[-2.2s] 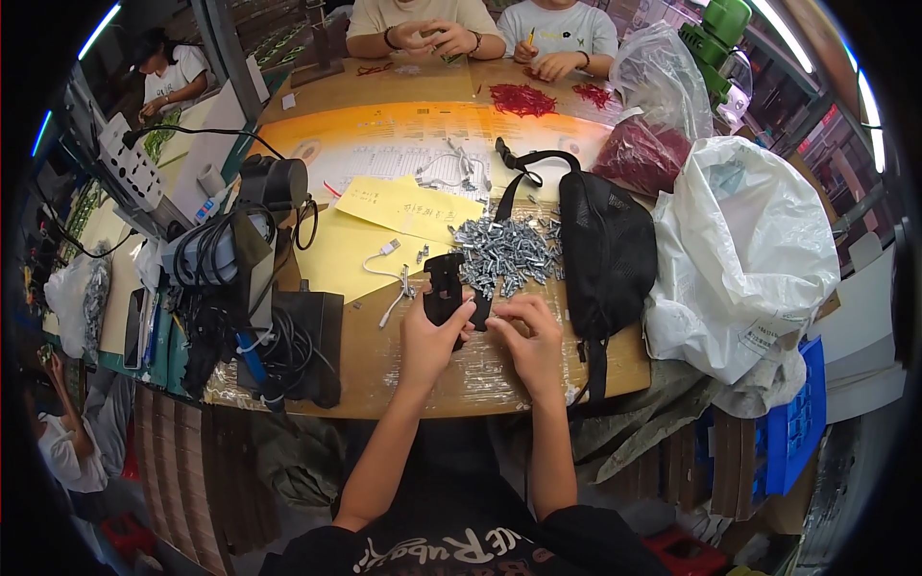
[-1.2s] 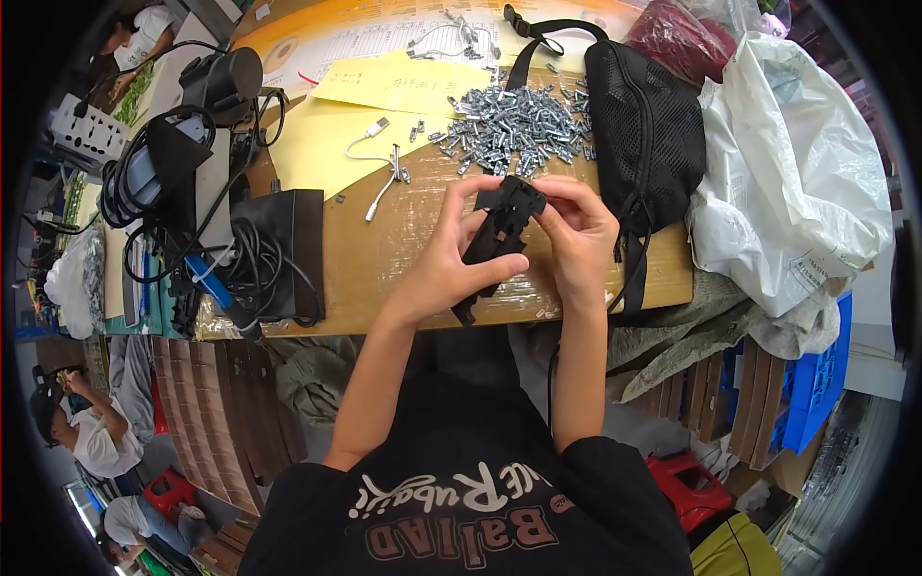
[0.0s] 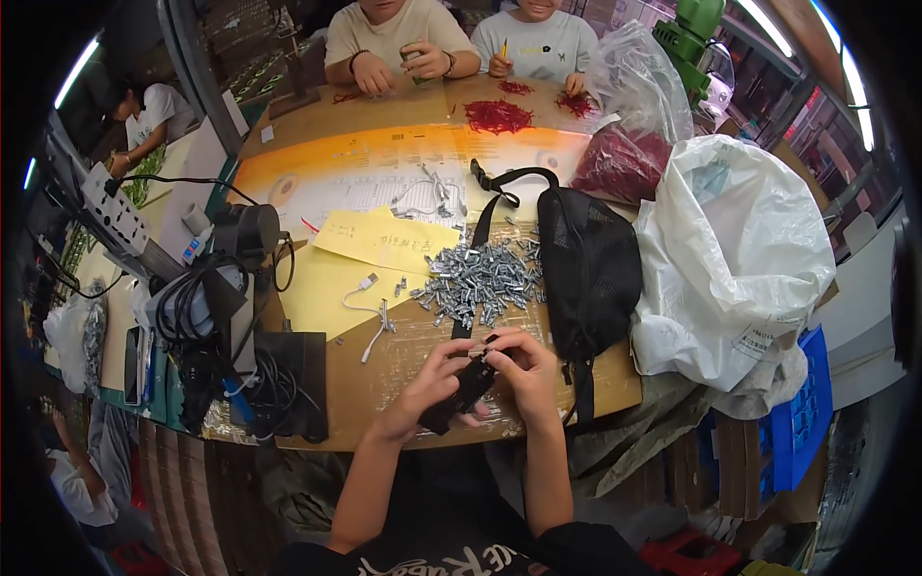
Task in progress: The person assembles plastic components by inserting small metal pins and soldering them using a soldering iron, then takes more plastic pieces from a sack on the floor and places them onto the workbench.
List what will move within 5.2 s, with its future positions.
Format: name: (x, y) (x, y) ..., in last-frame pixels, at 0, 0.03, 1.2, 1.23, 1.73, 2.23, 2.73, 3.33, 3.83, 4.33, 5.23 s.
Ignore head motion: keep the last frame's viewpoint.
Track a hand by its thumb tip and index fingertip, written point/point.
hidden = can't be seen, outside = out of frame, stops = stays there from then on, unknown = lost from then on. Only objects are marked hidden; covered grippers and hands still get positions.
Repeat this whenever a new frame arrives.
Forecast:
black plastic chassis: (461, 389) (461, 386) (470, 392) (470, 394) (470, 401) (468, 399) (477, 411) (419, 468) (377, 512) (338, 507) (329, 504)
small metal pin: (477, 351) (479, 353) (494, 360) (494, 362) (493, 368) (488, 366) (517, 371) hidden hidden (312, 462) (304, 461)
left hand: (456, 375)/(474, 350) (460, 379)/(475, 347) (485, 390)/(485, 353) (485, 391)/(485, 354) (485, 397)/(485, 364) (484, 397)/(482, 366) (485, 369)/(506, 386) (436, 439)/(452, 441) (368, 482)/(368, 481) (315, 479)/(316, 478) (308, 477)/(308, 476)
right hand: (489, 360)/(491, 350) (491, 357)/(493, 347) (503, 358)/(502, 352) (503, 358)/(502, 353) (502, 363)/(505, 361) (494, 364)/(498, 360) (520, 367)/(514, 360) (455, 441)/(455, 433) (378, 504)/(378, 480) (341, 496)/(338, 486) (332, 496)/(330, 483)

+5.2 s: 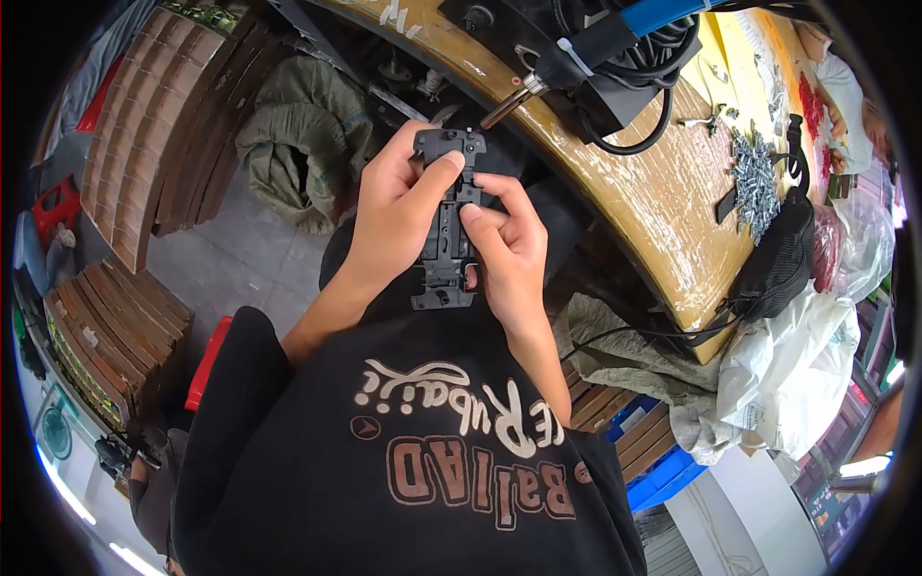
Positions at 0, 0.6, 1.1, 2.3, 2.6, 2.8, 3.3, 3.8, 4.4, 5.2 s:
black plastic chassis: (447, 219) (447, 211) (448, 207) (586, 317) (686, 416) (657, 410) hidden hidden hidden hidden
small metal pin: (468, 131) (469, 123) (471, 120) (610, 287) hidden hidden hidden hidden hidden hidden
left hand: (457, 159)/(455, 156) (456, 150)/(454, 147) (458, 148)/(454, 146) (610, 326)/(603, 269) (693, 261)/(676, 211) (680, 263)/(671, 220) (667, 241)/(663, 222) (650, 255)/(651, 255) outside outside
right hand: (466, 211)/(466, 186) (466, 200)/(466, 177) (466, 200)/(465, 176) (574, 331)/(585, 335) (682, 408)/(688, 413) (652, 400)/(652, 405) (573, 348)/(579, 356) (671, 391)/(672, 385) (724, 228)/(729, 227) (738, 246)/(741, 239)

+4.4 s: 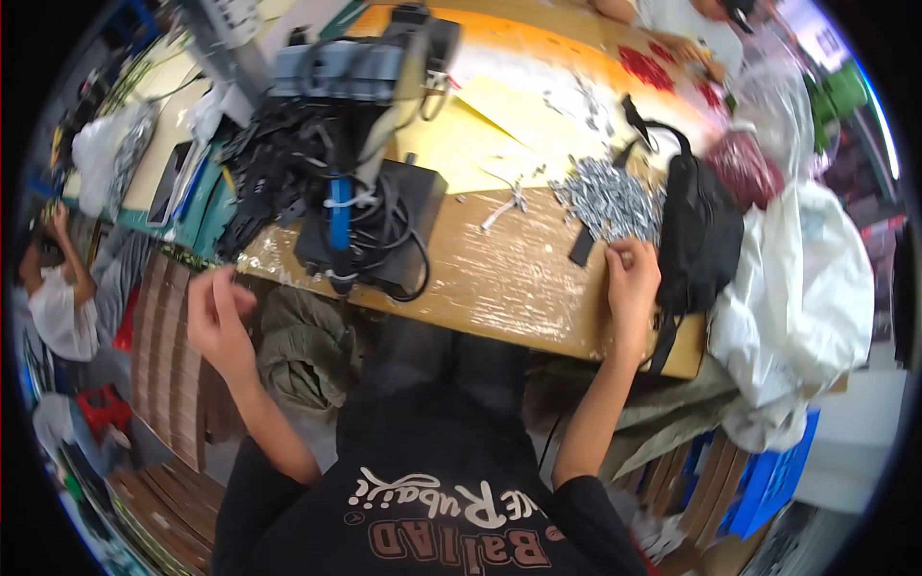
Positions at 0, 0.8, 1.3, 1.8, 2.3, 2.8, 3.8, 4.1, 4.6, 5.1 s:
black plastic chassis: hidden (225, 245) (215, 270) (599, 272) (561, 274) (569, 260) (521, 238) (520, 253) (524, 259) (523, 261)
small metal pin: hidden hidden hidden (643, 262) (583, 268) (614, 278) (581, 278) stops
left hand: (217, 275)/(233, 274) (223, 270)/(208, 253) (210, 303)/(193, 283) (567, 274)/(578, 252) (555, 250)/(560, 234) (557, 286)/(564, 249) (540, 259)/(539, 234) (545, 275)/(543, 231) (549, 283)/(541, 255) (550, 286)/(538, 262)
right hand: (615, 253)/(619, 248) (639, 255)/(639, 247) (620, 259)/(622, 246) (646, 272)/(646, 251) (592, 273)/(591, 260) (620, 283)/(626, 272) (589, 285)/(602, 275) (588, 284)/(600, 275) (587, 284)/(600, 282) (588, 288)/(603, 292)

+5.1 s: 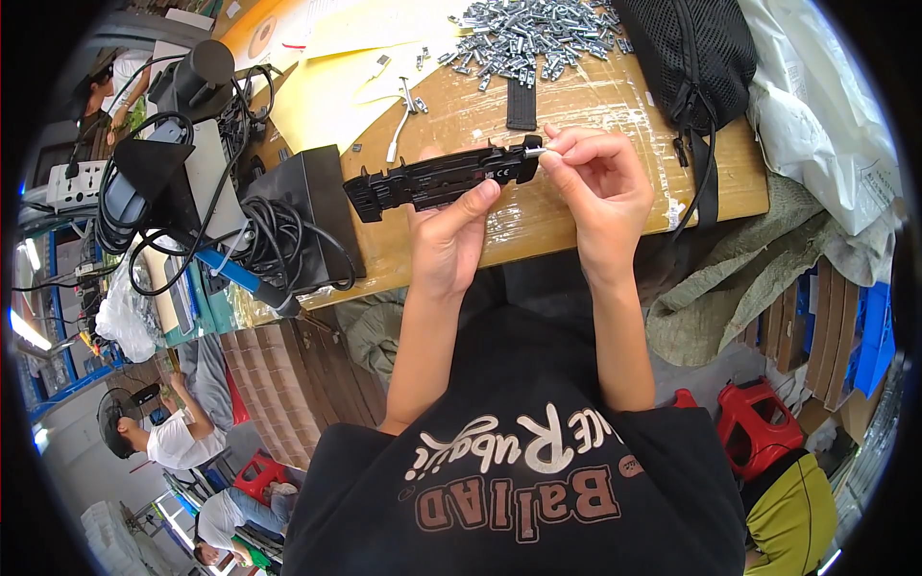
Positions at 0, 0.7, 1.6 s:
black plastic chassis: (441, 177) (446, 184) (425, 403)
left hand: (493, 186)/(462, 167) (499, 192)/(466, 178) (418, 358)/(453, 356)
right hand: (546, 162)/(568, 158) (547, 162)/(566, 153) (442, 326)/(433, 326)

